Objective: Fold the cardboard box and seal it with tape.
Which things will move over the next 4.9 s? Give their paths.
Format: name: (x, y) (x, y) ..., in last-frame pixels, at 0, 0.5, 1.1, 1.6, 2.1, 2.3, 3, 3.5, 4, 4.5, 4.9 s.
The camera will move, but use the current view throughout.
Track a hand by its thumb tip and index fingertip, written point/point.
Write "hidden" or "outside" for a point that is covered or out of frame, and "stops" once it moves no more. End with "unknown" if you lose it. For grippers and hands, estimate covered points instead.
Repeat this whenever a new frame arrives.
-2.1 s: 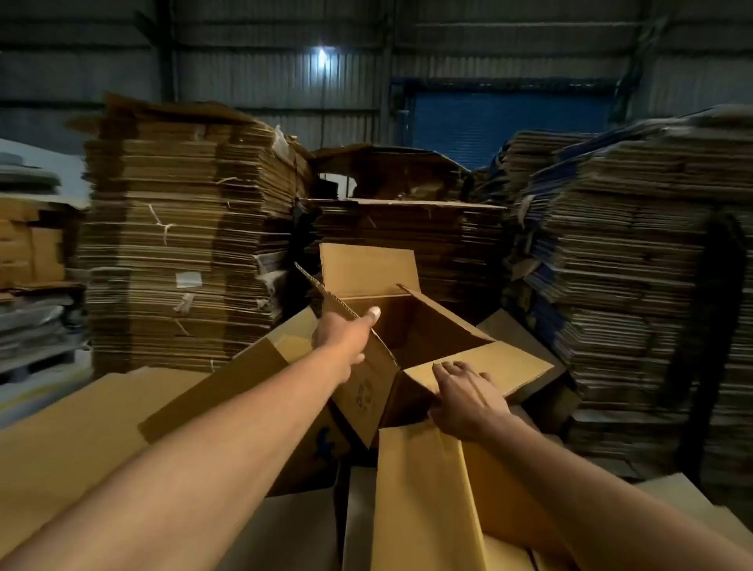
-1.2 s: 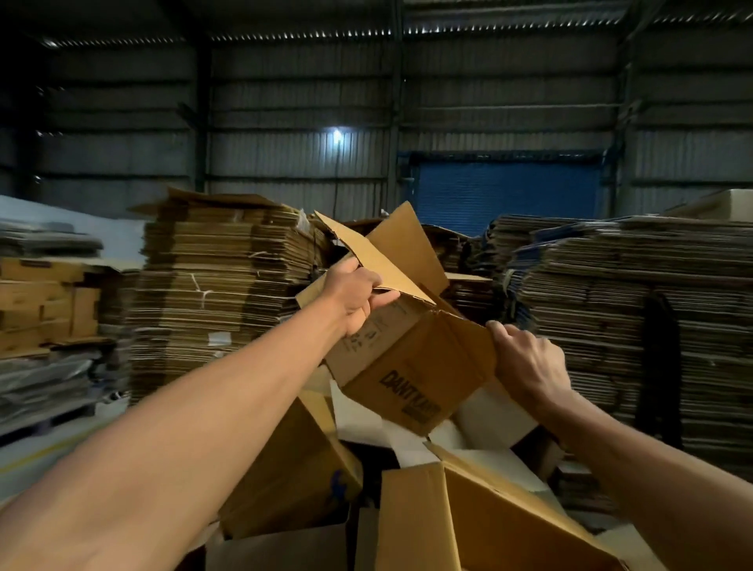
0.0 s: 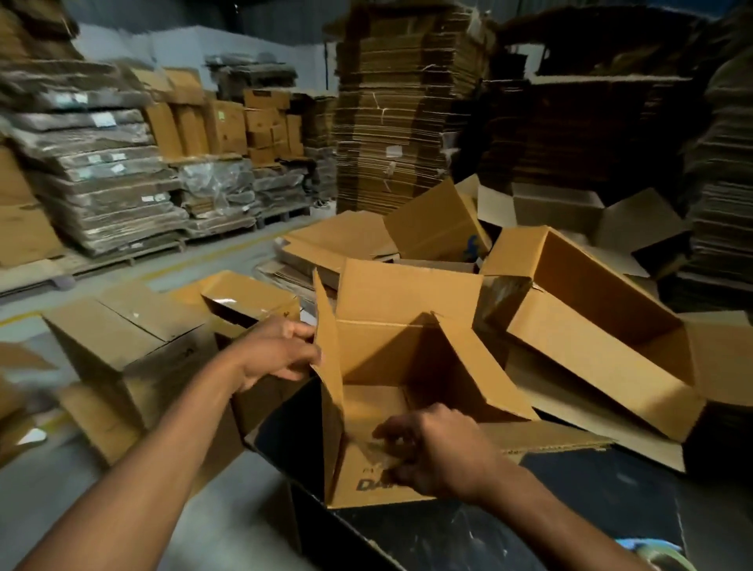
brown Patanjali cardboard box: (406, 394) (404, 393) (406, 391) (404, 361) (417, 378) (423, 383) (472, 410) (476, 413) (473, 414) (460, 417) (464, 416)
blue tape dispenser with clear tape roll: (657, 556) (657, 556) (657, 556) (657, 556) (657, 556) (657, 556) (657, 556) outside (604, 358) (491, 375) (469, 357)
left hand: (323, 361)/(331, 349) (383, 387)/(369, 377) (391, 411)/(383, 410) (382, 324)/(389, 318) (440, 298)/(446, 265) (442, 320)/(446, 297) (551, 447)/(528, 402) (561, 445)/(545, 420) (527, 450)/(511, 405) (468, 419)/(451, 387) (455, 311)/(471, 337)
right hand: (390, 469)/(374, 430) (442, 430)/(439, 401) (450, 493)/(424, 431) (431, 357)/(446, 363) (447, 384)/(514, 390) (472, 392)/(535, 404) (627, 480)/(628, 494) (657, 550)/(654, 540) (605, 381)/(634, 345) (497, 393)/(514, 352) (462, 375)/(486, 343)

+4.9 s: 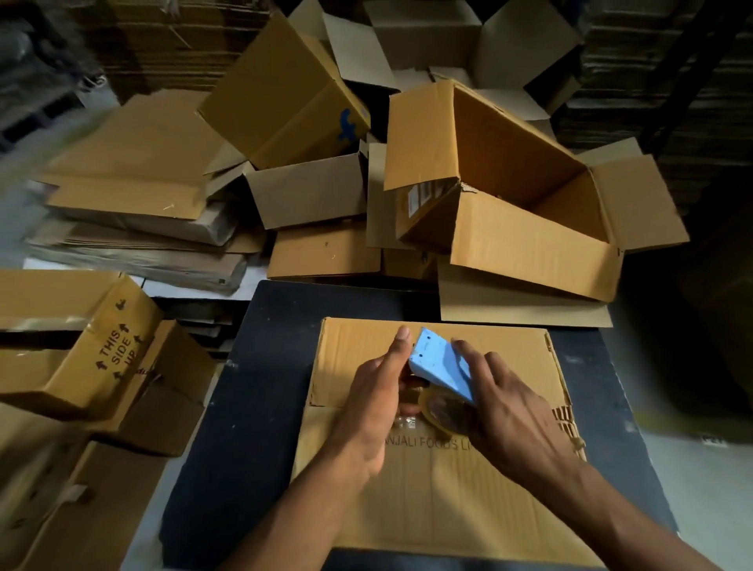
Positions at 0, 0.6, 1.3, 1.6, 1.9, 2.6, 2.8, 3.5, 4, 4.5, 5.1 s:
brown Patanjali cardboard box: (441, 436) (441, 436) (441, 436) (441, 436) (441, 436) (441, 436) (441, 436) (415, 415) (427, 421) (438, 430) (448, 432)
blue tape dispenser with clear tape roll: (445, 383) (342, 376) (395, 389) (376, 386) (359, 373) (362, 402) (369, 404) (353, 404) (362, 403) (460, 401) (471, 415)
left hand: (408, 331)/(441, 355) (299, 370)/(306, 364) (273, 383)/(277, 386) (263, 387)/(269, 388) (238, 372)/(247, 374) (287, 411)/(300, 414) (297, 413)/(306, 410) (286, 434)/(308, 401) (347, 453)/(326, 383) (351, 452)/(330, 381) (418, 470)/(380, 395)
right hand: (441, 410)/(457, 341) (355, 401)/(340, 322) (395, 411)/(378, 356) (379, 405)/(357, 351) (362, 400)/(339, 336) (365, 418)/(339, 363) (396, 449)/(369, 390) (365, 424)/(339, 378) (392, 420)/(328, 395) (484, 425)/(425, 391) (492, 438)/(434, 401)

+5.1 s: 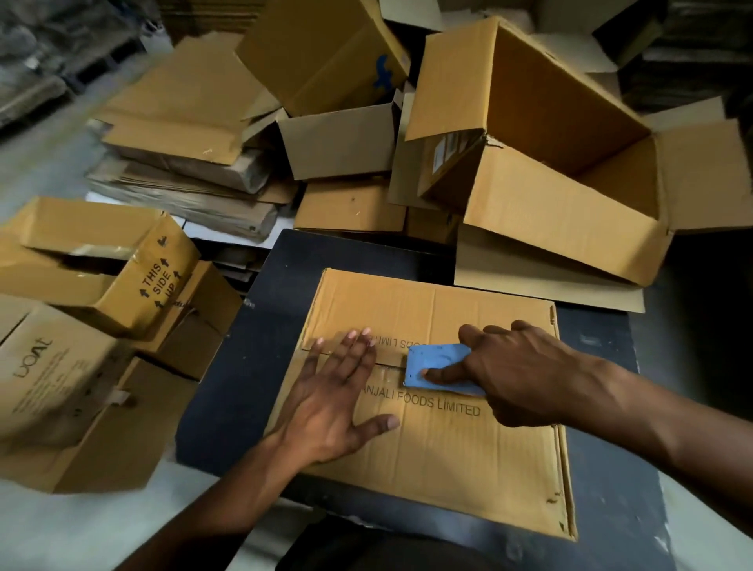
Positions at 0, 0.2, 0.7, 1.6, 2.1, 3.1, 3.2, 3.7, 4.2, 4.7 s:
brown Patanjali cardboard box: (429, 386) (431, 388) (428, 389) (427, 383) (408, 381) (427, 387) (433, 388) (459, 396) (470, 394) (502, 396)
blue tape dispenser with clear tape roll: (447, 370) (449, 373) (446, 378) (513, 399) (568, 415) (661, 444) (655, 444) (582, 444) (624, 507) (616, 471)
left hand: (393, 415)/(369, 343) (395, 419)/(375, 344) (440, 437)/(409, 347) (513, 459)/(471, 364) (481, 454)/(455, 364) (538, 429)/(531, 377) (543, 441)/(547, 378) (578, 483)/(552, 416) (572, 475)/(541, 416) (576, 402)/(570, 352)
right hand: (466, 395)/(413, 352) (470, 389)/(417, 360) (463, 380)/(437, 353) (517, 421)/(480, 369) (558, 421)/(544, 390) (688, 473)/(627, 418) (687, 471)/(626, 418) (608, 457)/(602, 440) (624, 504)/(592, 481) (611, 453)/(590, 436)

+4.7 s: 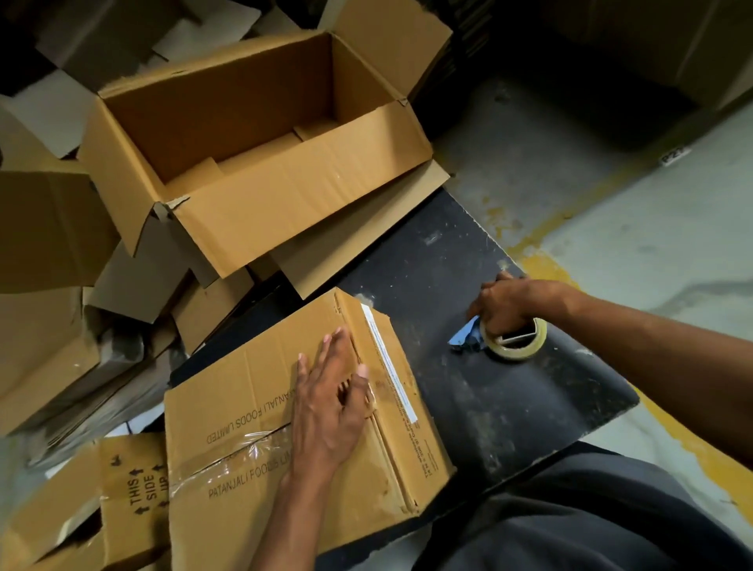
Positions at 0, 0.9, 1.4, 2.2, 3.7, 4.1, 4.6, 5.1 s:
brown Patanjali cardboard box: (294, 430) (294, 435) (229, 472) (181, 496) (236, 440) (236, 434) stops
blue tape dispenser with clear tape roll: (506, 334) (508, 329) (508, 329) hidden (502, 335) (494, 351) (398, 442) outside
left hand: (364, 367)/(340, 325) (340, 355)/(328, 329) (168, 447)/(165, 426) (119, 534)/(189, 476) (323, 445)/(280, 410) (345, 464)/(337, 444) (289, 493)/(360, 457) outside
right hand: (484, 331)/(471, 325) (377, 340)/(375, 312) (230, 404)/(214, 401) (165, 477)/(159, 448) (497, 332)/(472, 313) (490, 347)/(479, 329) (432, 456)/(377, 425) outside

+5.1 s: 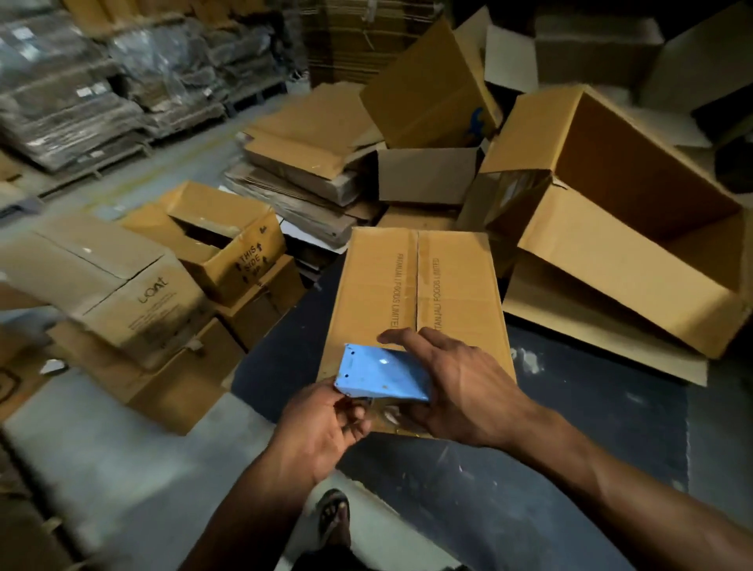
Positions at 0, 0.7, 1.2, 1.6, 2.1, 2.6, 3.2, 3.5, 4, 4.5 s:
brown Patanjali cardboard box: (418, 324) (418, 324) (418, 324) (418, 324) (418, 324) (416, 320) (416, 323) (415, 324) (419, 326) (435, 331)
blue tape dispenser with clear tape roll: (388, 379) (398, 384) (388, 379) (385, 385) (387, 386) (456, 393) (537, 406) (526, 408) (583, 422) (584, 450)
left hand: (350, 386)/(364, 378) (308, 373)/(302, 387) (310, 375)/(310, 385) (316, 378)/(315, 393) (307, 357)/(303, 362) (347, 395)/(362, 369) (352, 403)/(365, 374) (462, 434)/(471, 376) (468, 437)/(485, 380) (501, 444)/(504, 381)
right hand: (394, 410)/(382, 335) (404, 397)/(378, 351) (394, 388)/(371, 347) (391, 393)/(365, 358) (402, 394)/(366, 365) (467, 395)/(427, 373) (543, 409)/(490, 383) (550, 413)/(501, 387) (613, 427)/(563, 403) (595, 448)/(549, 421)

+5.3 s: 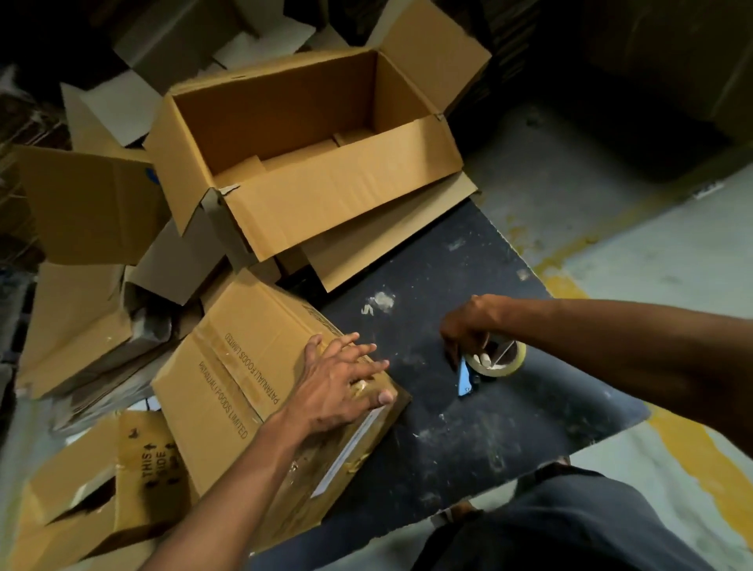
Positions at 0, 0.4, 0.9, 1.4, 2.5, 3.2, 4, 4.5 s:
brown Patanjali cardboard box: (273, 400) (282, 391) (284, 389) (279, 391) (261, 393) stops
blue tape dispenser with clear tape roll: (489, 357) (484, 337) stops
left hand: (391, 390)/(388, 364) (347, 345)/(352, 336) (343, 342)/(352, 339) (339, 335)/(344, 346) (336, 303)/(338, 310) stops
right hand: (478, 347)/(457, 359) (404, 341)/(404, 331) (387, 354)/(381, 372) (397, 376)/(381, 351) (358, 401)/(369, 344) (361, 336)/(363, 327) (373, 341)/(369, 329) (345, 395)/(379, 322)

